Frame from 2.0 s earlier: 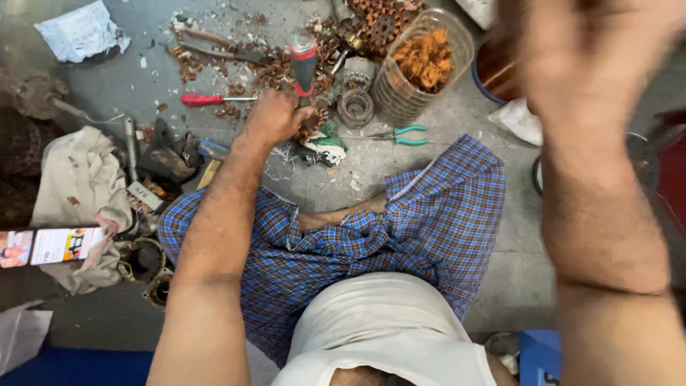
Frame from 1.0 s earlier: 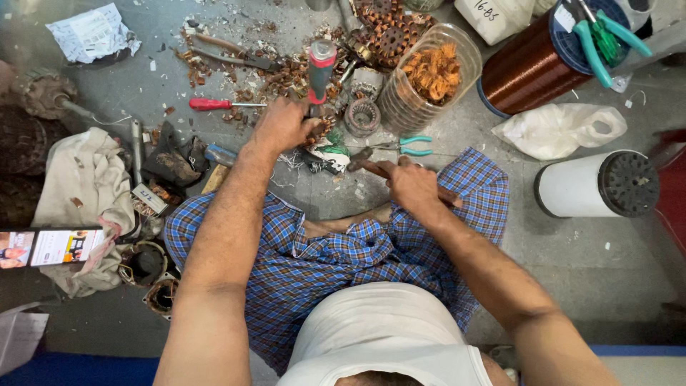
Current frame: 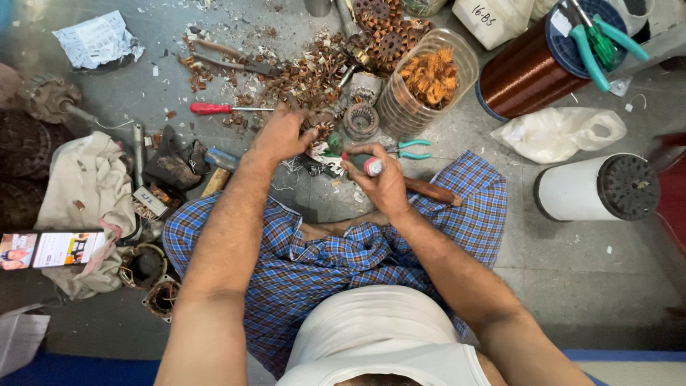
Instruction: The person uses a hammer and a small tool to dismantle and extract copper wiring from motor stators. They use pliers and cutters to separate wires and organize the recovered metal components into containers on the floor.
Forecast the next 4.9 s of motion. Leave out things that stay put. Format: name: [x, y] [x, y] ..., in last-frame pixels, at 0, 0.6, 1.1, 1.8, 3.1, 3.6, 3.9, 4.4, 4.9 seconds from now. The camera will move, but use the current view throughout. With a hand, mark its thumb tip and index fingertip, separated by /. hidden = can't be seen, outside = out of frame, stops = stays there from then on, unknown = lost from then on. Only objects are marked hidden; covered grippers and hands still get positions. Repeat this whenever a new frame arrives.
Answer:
wooden-handled hammer: [413, 186] [413, 186] [413, 186] [413, 186] [408, 93] [534, 52] [532, 48] [529, 43] [394, 179]
chisel with red and green handle: [359, 162] [375, 134] [361, 103] [345, 93] [312, 79] [312, 80] [314, 80] [316, 82] [309, 84]
left hand: [312, 135]/[308, 114] [294, 138]/[308, 107] [300, 140]/[314, 107] [322, 127]/[322, 110] [324, 119]/[304, 120] [325, 120]/[305, 125] [325, 118]/[302, 120] [325, 124]/[306, 118] [320, 127]/[305, 120]
right hand: [341, 165]/[351, 150] [355, 140]/[370, 126] [336, 110]/[359, 92] [318, 103]/[341, 78] [427, 136]/[428, 101] [417, 105]/[413, 48] [454, 91]/[445, 61] [414, 114]/[404, 75] [400, 187]/[381, 166]

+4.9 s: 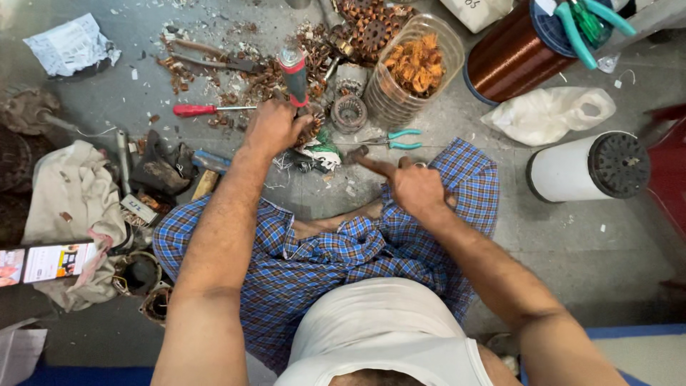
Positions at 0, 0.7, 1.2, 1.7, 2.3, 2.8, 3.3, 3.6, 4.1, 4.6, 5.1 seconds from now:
wooden-handled hammer: [386, 170] [368, 168] [368, 168] [368, 168] [368, 168] [368, 168] [375, 124] [337, 55] [381, 43] [449, 25] [378, 174]
chisel with red and green handle: [295, 79] [347, 161] [354, 154] [361, 121] [327, 91] [290, 86] [293, 82] [293, 85] [297, 81] stops
left hand: [309, 123]/[294, 116] [281, 128]/[303, 106] [298, 124]/[296, 108] [290, 134]/[296, 105] [298, 136]/[301, 105] [307, 119]/[297, 115] [311, 117]/[295, 116] [314, 119]/[298, 113] stops
right hand: [392, 179]/[371, 158] [326, 172]/[331, 150] [342, 163]/[351, 144] [353, 124]/[367, 104] [310, 99]/[324, 75] [310, 124]/[313, 81] [396, 143]/[381, 120] [377, 86]/[365, 38] [410, 38]/[400, 23] [439, 61]/[441, 21] [382, 176]/[369, 158]

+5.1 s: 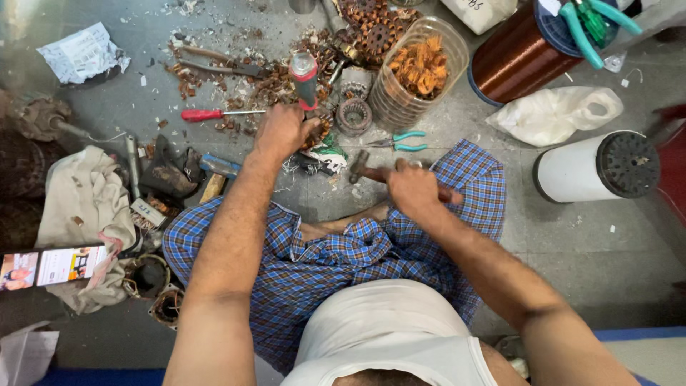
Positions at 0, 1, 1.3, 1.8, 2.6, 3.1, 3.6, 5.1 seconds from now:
wooden-handled hammer: [384, 176] [371, 171] [371, 171] [371, 171] [371, 171] [371, 171] [371, 171] [361, 45]
chisel with red and green handle: [305, 83] [371, 160] [360, 143] [372, 139] [342, 88] [330, 88] [310, 76] [309, 81]
left hand: [320, 124]/[302, 118] [310, 133]/[316, 111] [307, 127]/[305, 111] [305, 128]/[298, 92] [298, 135]/[310, 107] [320, 128]/[314, 110] [318, 120]/[305, 116] [330, 118]/[306, 122]
right hand: [388, 177]/[374, 159] [361, 168]/[374, 146] [350, 151]/[365, 133] [360, 147]/[373, 130] [322, 103]/[345, 71] [315, 103]/[332, 71] [298, 97]/[319, 51] [409, 79]/[397, 34]

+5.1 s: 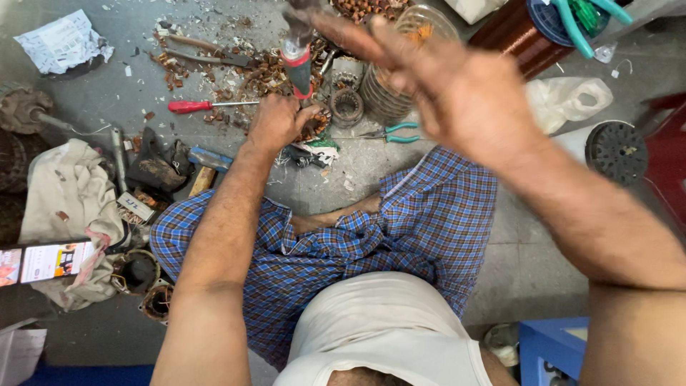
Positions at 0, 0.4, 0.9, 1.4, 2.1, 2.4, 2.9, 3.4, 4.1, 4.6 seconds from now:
wooden-handled hammer: [348, 38] [352, 40] [427, 3] [386, 138] [392, 161] stops
chisel with red and green handle: [298, 73] [308, 75] [308, 71] [291, 72] [310, 108] [330, 178] [360, 185] [367, 182] stops
round motor stator with shaft: [312, 122] [317, 123] [315, 117] [311, 119] [296, 125] [299, 121] [300, 119] [293, 106] [253, 117] [257, 126]
teal-handled pliers: [391, 133] [391, 133] [391, 133] [391, 133] [391, 133] [391, 133] [391, 133] [400, 134] [391, 132] [346, 176]
left hand: [320, 111]/[295, 115] [325, 111]/[302, 110] [322, 115]/[299, 114] [313, 117]/[309, 104] [295, 123]/[301, 104] [287, 116]/[297, 97] [291, 115]/[287, 97] [268, 96]/[268, 84] [198, 108]/[252, 88] [210, 94]/[253, 75]
right hand: [400, 73]/[387, 25] [444, 66]/[437, 36] [434, 56]/outside [407, 153]/[379, 136] [297, 122]/[303, 97] [335, 209]/[342, 194] [367, 220]/[361, 210] [386, 153]/[396, 134] [399, 132]/[405, 128] [366, 191]/[358, 195]

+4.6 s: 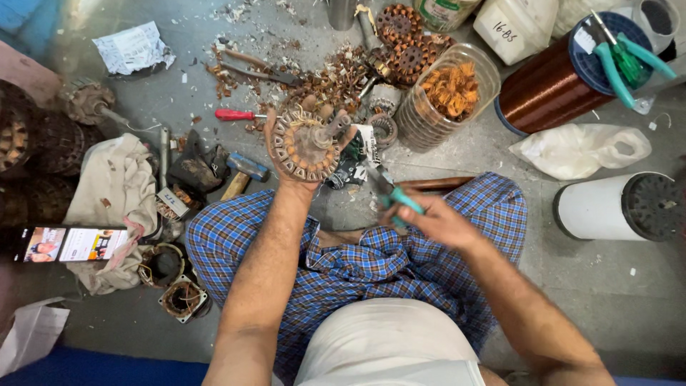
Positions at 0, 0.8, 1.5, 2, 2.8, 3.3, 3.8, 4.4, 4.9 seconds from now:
round motor stator with shaft: [307, 144] [308, 144] [330, 140] [336, 139] [321, 139] [321, 143] [321, 135] stops
teal-handled pliers: [397, 197] [365, 184] [372, 177] [368, 177] [482, 111] [461, 112] [446, 113] [476, 94] [362, 166]
left hand: [269, 111]/[311, 99] [280, 109]/[317, 106] [315, 123]/[314, 125] [322, 125]/[306, 135] [304, 128]/[285, 140] [313, 144]/[290, 142] [311, 131]/[293, 134] [304, 131]/[287, 126] [304, 125]/[287, 132]
right hand: [399, 215]/[389, 218] [367, 200]/[368, 205] [364, 188]/[374, 197] [365, 184]/[364, 203] [474, 130]/[492, 124] [464, 139]/[468, 133] [454, 136]/[461, 135] [502, 98]/[508, 95] [367, 180]/[377, 192]

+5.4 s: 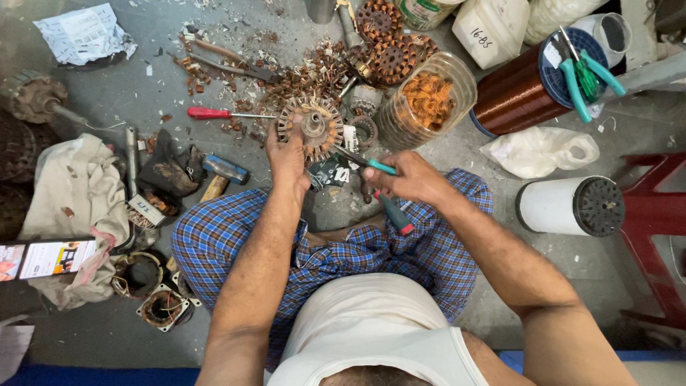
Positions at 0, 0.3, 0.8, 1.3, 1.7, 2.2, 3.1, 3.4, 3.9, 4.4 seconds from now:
teal-handled pliers: [371, 164] [365, 160] [344, 176] [482, 109] [437, 151] [375, 164] [376, 166] [356, 181] [369, 177] [485, 116]
left hand: [299, 117]/[271, 120] [301, 121]/[276, 123] [305, 121]/[305, 117] [299, 128]/[275, 118] [296, 123]/[286, 114] [306, 118]/[279, 119] [312, 121]/[287, 117] [309, 125]/[303, 113] [306, 122]/[292, 112] [304, 125]/[301, 120]
right hand: [365, 176]/[373, 185] [360, 172]/[374, 181] [359, 164]/[351, 194] [474, 119]/[484, 113] [425, 154]/[422, 157] [366, 173]/[378, 185] [365, 172]/[376, 183] [359, 168]/[359, 191] [359, 181]/[372, 179] [497, 141]/[502, 122]

